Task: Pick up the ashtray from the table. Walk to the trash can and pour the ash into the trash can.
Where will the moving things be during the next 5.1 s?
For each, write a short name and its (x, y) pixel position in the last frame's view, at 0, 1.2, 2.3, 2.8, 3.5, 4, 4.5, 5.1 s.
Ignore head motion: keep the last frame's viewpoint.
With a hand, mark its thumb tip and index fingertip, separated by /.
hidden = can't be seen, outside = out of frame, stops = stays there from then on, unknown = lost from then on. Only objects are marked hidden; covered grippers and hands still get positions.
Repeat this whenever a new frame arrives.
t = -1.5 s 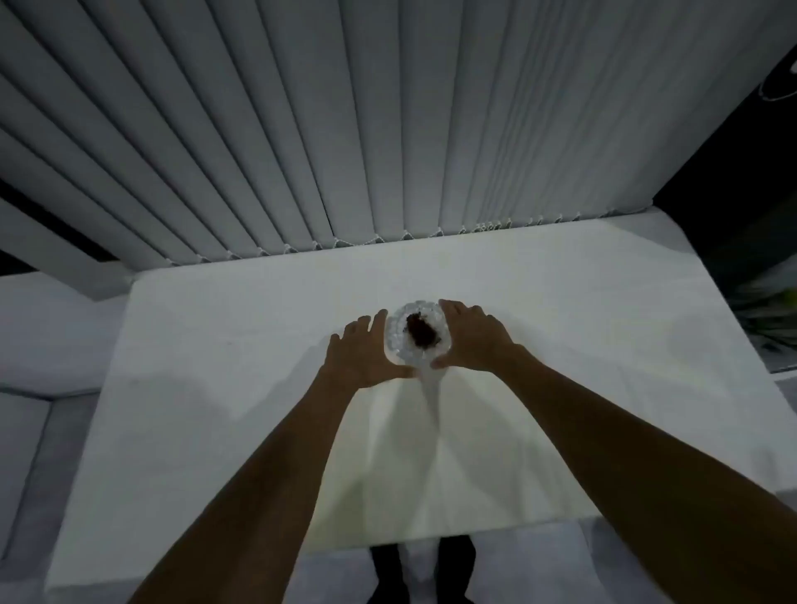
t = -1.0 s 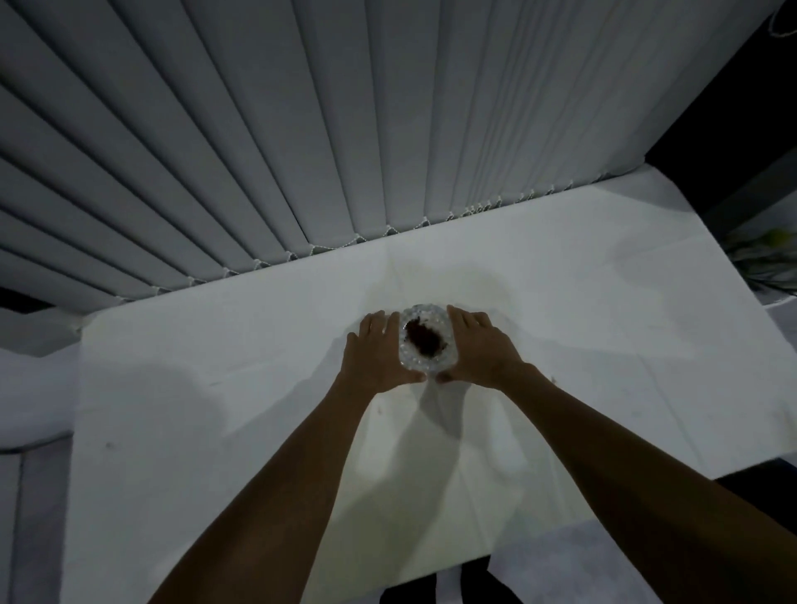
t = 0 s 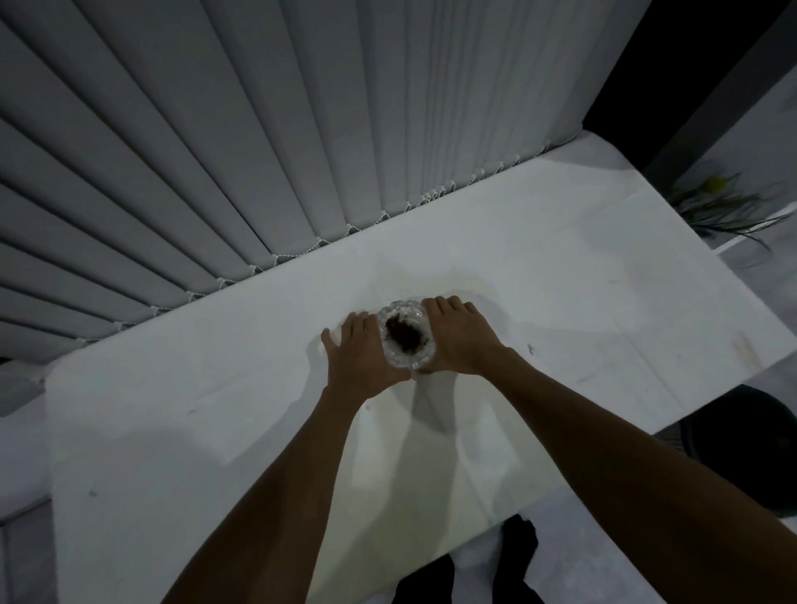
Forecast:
clear glass ashtray: (406, 334) outside outside outside (778, 438) (763, 438) (758, 442) (769, 450)
left hand: (414, 373)/(375, 319) outside outside outside (761, 453)/(780, 421) (746, 453)/(764, 417) (739, 452)/(749, 414) (778, 453)/(749, 436)
right hand: (412, 375)/(427, 310) outside outside outside (770, 456)/(796, 433) (756, 455)/(786, 436) (758, 466)/(783, 444) (779, 463)/(774, 452)

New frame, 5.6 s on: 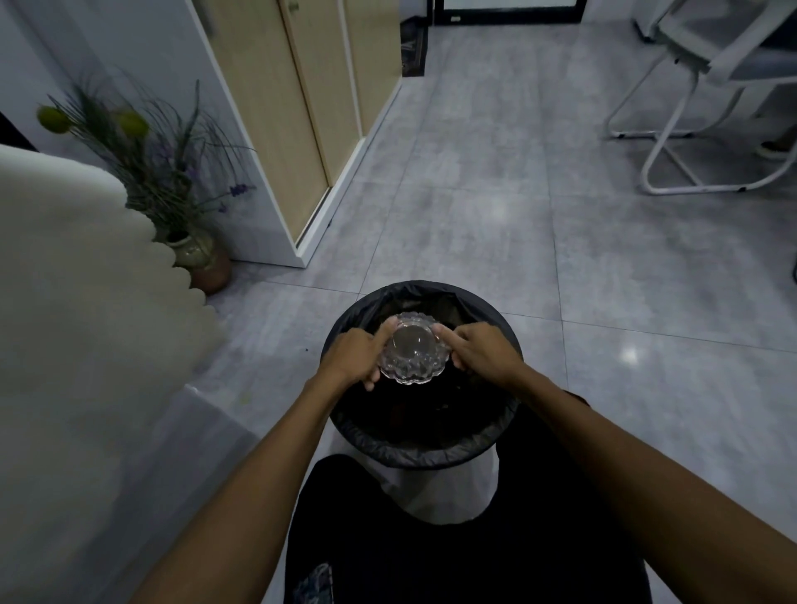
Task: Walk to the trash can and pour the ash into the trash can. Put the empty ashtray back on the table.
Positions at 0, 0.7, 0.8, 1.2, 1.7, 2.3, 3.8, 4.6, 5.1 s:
clear glass ashtray: (412, 349) (401, 356) (399, 358) (391, 372) (407, 351) (398, 403) (420, 340) (439, 287) outside
left hand: (396, 318)/(378, 372) (387, 326)/(373, 381) (390, 327)/(373, 377) (362, 324)/(341, 325) (354, 332)/(345, 329) (357, 335)/(348, 331) (415, 312)/(412, 316) (452, 341)/(432, 260) (431, 31)/outside
right hand: (435, 323)/(455, 360) (386, 389)/(412, 303) (390, 404)/(409, 306) (396, 416)/(398, 330) (411, 394)/(419, 314) (422, 433)/(386, 355) (438, 308)/(432, 330) (437, 326)/(445, 256) outside

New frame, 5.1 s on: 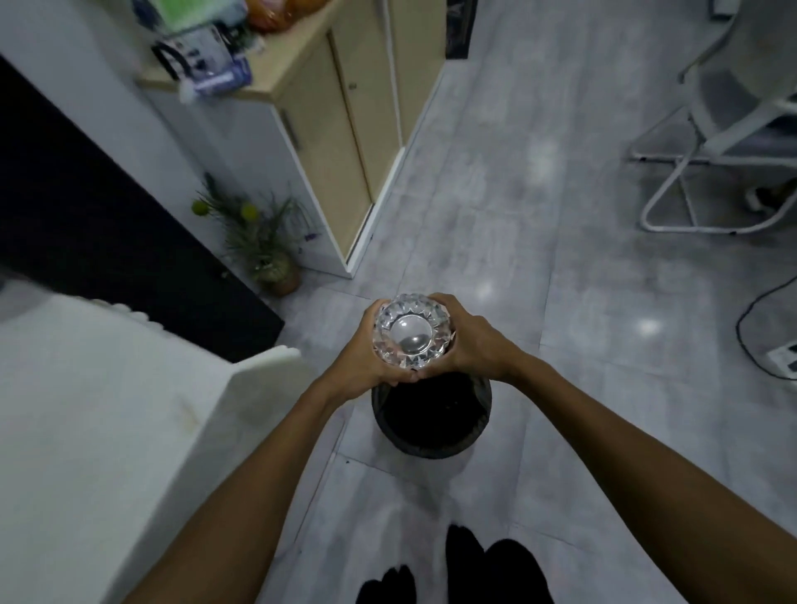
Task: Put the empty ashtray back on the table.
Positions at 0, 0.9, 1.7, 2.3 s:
clear glass ashtray: (412, 331) outside outside outside
left hand: (418, 376)/(399, 309) outside outside outside
right hand: (411, 377)/(421, 299) outside outside outside

